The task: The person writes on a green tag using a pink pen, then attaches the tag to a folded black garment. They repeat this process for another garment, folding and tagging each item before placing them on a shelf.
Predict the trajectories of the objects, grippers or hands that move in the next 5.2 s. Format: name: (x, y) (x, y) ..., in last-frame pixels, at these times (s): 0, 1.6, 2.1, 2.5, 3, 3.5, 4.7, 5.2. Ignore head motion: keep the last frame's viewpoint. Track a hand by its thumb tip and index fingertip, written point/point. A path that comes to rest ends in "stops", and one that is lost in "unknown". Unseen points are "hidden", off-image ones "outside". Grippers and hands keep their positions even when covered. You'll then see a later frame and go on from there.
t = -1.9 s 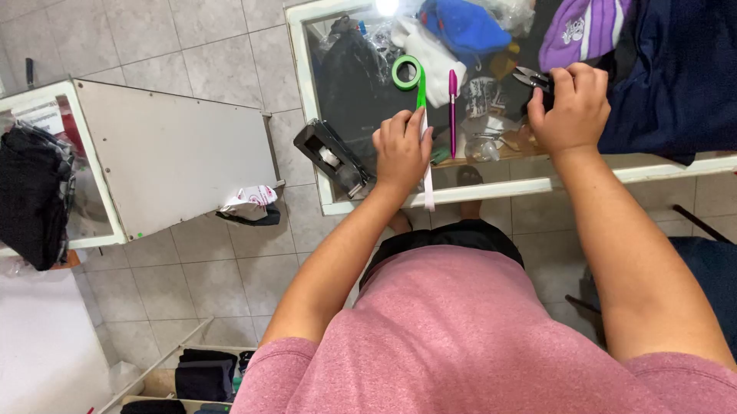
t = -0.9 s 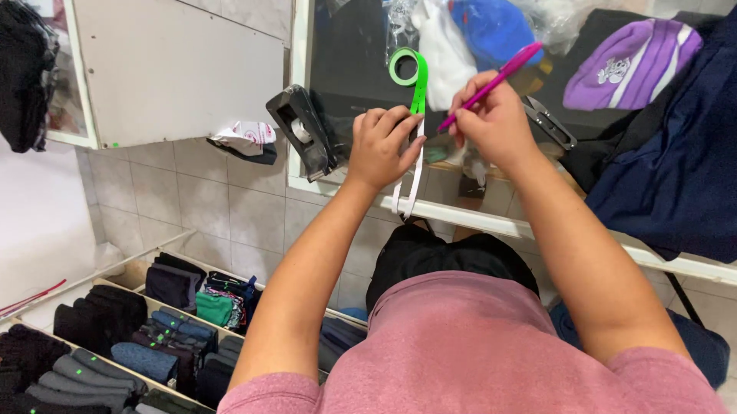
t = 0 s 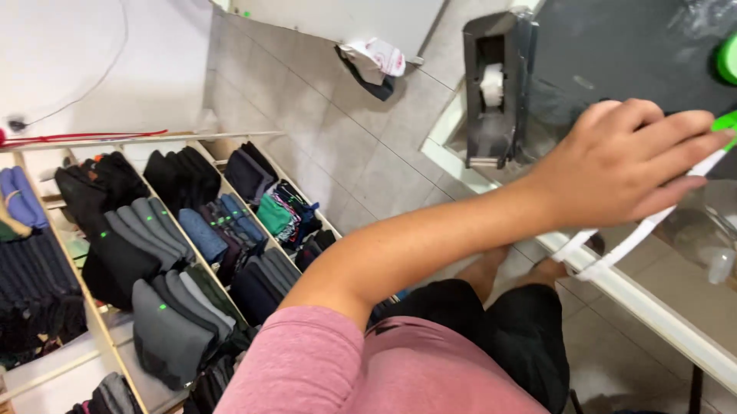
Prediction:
left hand: (703, 180)/(727, 135) (716, 189)/outside (407, 251)/(418, 242) (263, 189)/(270, 188) outside outside outside outside

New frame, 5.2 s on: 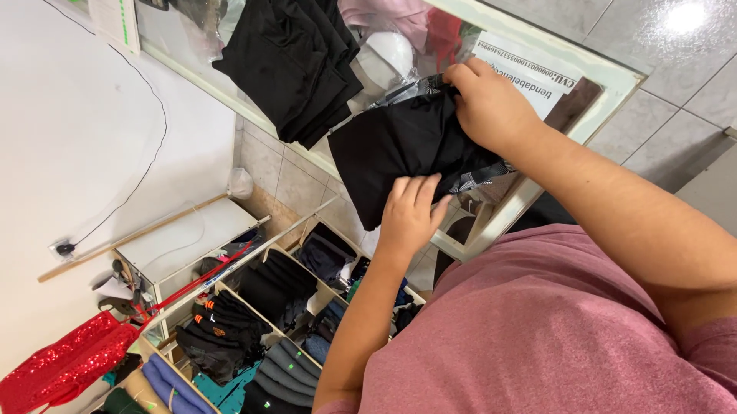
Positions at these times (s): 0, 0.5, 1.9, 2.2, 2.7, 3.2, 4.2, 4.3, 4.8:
folded black garment: (397, 149) (398, 144) (404, 142) (402, 143) (412, 134) (401, 141) (396, 136) (394, 133) (381, 141)
grey patterned garment: (435, 87) (435, 87) (435, 87) (435, 87) (435, 87) (487, 93) (483, 111) (481, 111) (468, 121)
left hand: (445, 194)/(439, 180) (429, 180)/(419, 180) (429, 190)/(424, 185) (427, 192)/(417, 179) (444, 185)/(441, 174) (451, 145)/(445, 133) (459, 161)/(440, 150) (472, 163)/(442, 145) (439, 154)/(458, 144)
right hand: (466, 100)/(448, 80) (464, 96)/(453, 85) (433, 172)/(441, 179) (428, 177)/(434, 174) (441, 214)/(447, 184) (497, 167)/(509, 125) (489, 168)/(488, 160) (484, 169)/(482, 168) (488, 176)/(488, 167)

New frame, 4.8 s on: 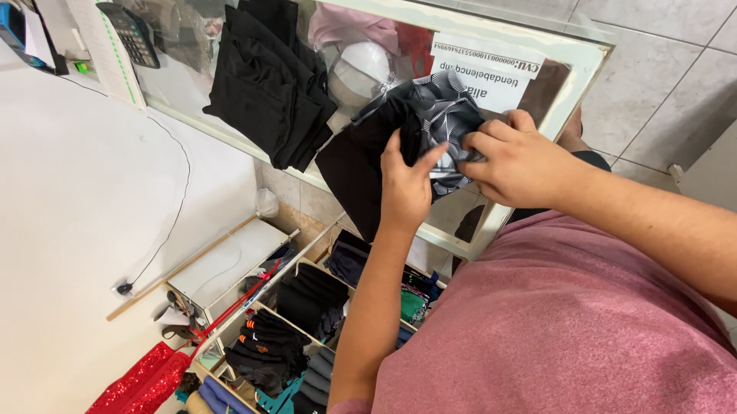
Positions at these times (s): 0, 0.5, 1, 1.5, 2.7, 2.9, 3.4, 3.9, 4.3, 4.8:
folded black garment: (368, 155) (369, 154) (369, 153) (367, 156) (364, 161) (365, 162) (367, 161) (384, 171) (382, 226) (344, 294)
grey patterned garment: (446, 123) (446, 120) (445, 120) (439, 119) (437, 125) (438, 125) (438, 126) (457, 112) (467, 109) (468, 158)
left hand: (422, 162)/(439, 149) (440, 182)/(440, 173) (450, 178)/(435, 179) (441, 177)/(430, 186) (439, 181)/(417, 160) (438, 181)/(416, 163) (428, 182)/(417, 166) (416, 167)/(400, 145) (433, 192)/(411, 151) (429, 173)/(421, 149)
right hand: (473, 177)/(471, 168) (487, 189)/(471, 174) (455, 155)/(461, 146) (452, 131)/(464, 136) (455, 142)/(464, 147) (456, 143)/(466, 149) (458, 142)/(461, 149) (453, 194)/(467, 170) (462, 188)/(468, 163) (547, 299)/(563, 289)

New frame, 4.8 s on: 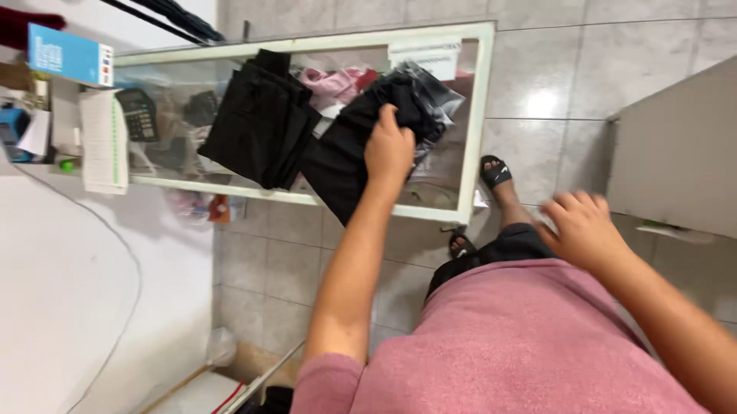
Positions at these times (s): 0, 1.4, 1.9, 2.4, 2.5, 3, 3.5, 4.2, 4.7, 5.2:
folded black garment: (357, 144) outside hidden hidden hidden hidden hidden hidden hidden hidden
left hand: (405, 131)/(395, 112) outside outside outside outside outside outside outside outside outside
right hand: (541, 232)/(549, 217) outside outside outside outside outside outside outside outside outside

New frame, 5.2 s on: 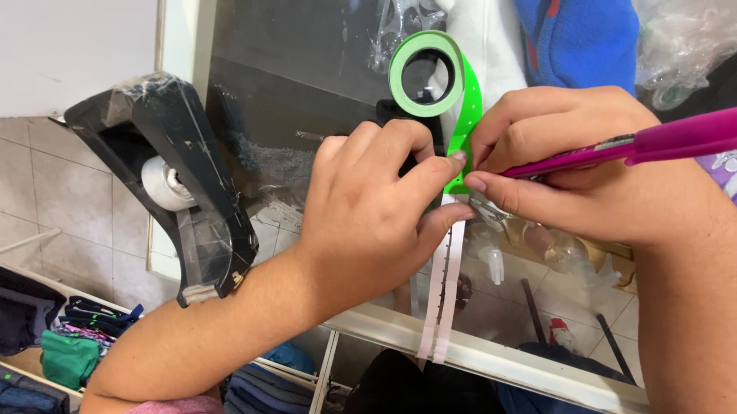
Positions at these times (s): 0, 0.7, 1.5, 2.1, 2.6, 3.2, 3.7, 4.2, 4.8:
pink pen: (616, 149) (616, 147) (610, 153) (607, 153) (609, 149) (617, 144) (627, 140) (654, 116) (644, 120)
left hand: (474, 204)/(452, 166) (474, 206)/(453, 165) (468, 207)/(449, 168) (468, 207)/(449, 169) (468, 206)/(447, 172) (469, 209)/(448, 171) (476, 208)/(446, 171) (476, 188)/(458, 164) (483, 189)/(468, 143)
right hand: (471, 180)/(501, 192) (469, 180)/(500, 193) (468, 178)/(504, 193) (468, 178)/(498, 191) (466, 174)/(496, 186) (468, 165)/(502, 183) (474, 155)/(511, 176) (483, 147)/(519, 168) (491, 142)/(525, 155)

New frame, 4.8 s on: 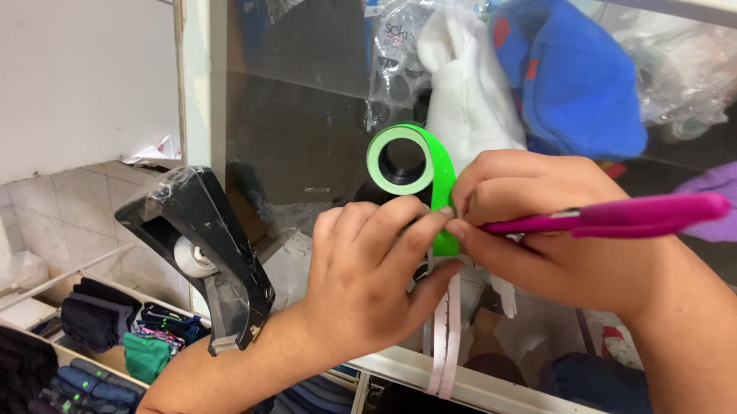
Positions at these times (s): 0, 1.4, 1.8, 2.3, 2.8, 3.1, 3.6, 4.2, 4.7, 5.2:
pink pen: (587, 220) (537, 247) (535, 248) (534, 248) (533, 248) (533, 245) (532, 247) (533, 242) (539, 276) (529, 267)
left hand: (459, 256)/(442, 216) (438, 248)/(429, 215) (437, 248)/(427, 217) (437, 250)/(428, 217) (434, 249)/(427, 215) (436, 249)/(426, 215) (433, 248)/(426, 215) (433, 247)/(427, 215) (440, 255)/(429, 213) (440, 264)/(420, 225)
right hand: (453, 228)/(487, 238) (436, 234)/(456, 249) (437, 235)/(454, 249) (435, 235)/(452, 249) (435, 237)/(451, 248) (434, 236)/(449, 248) (435, 235)/(447, 246) (436, 235)/(452, 249) (436, 250)/(460, 264) (434, 259)/(458, 273)

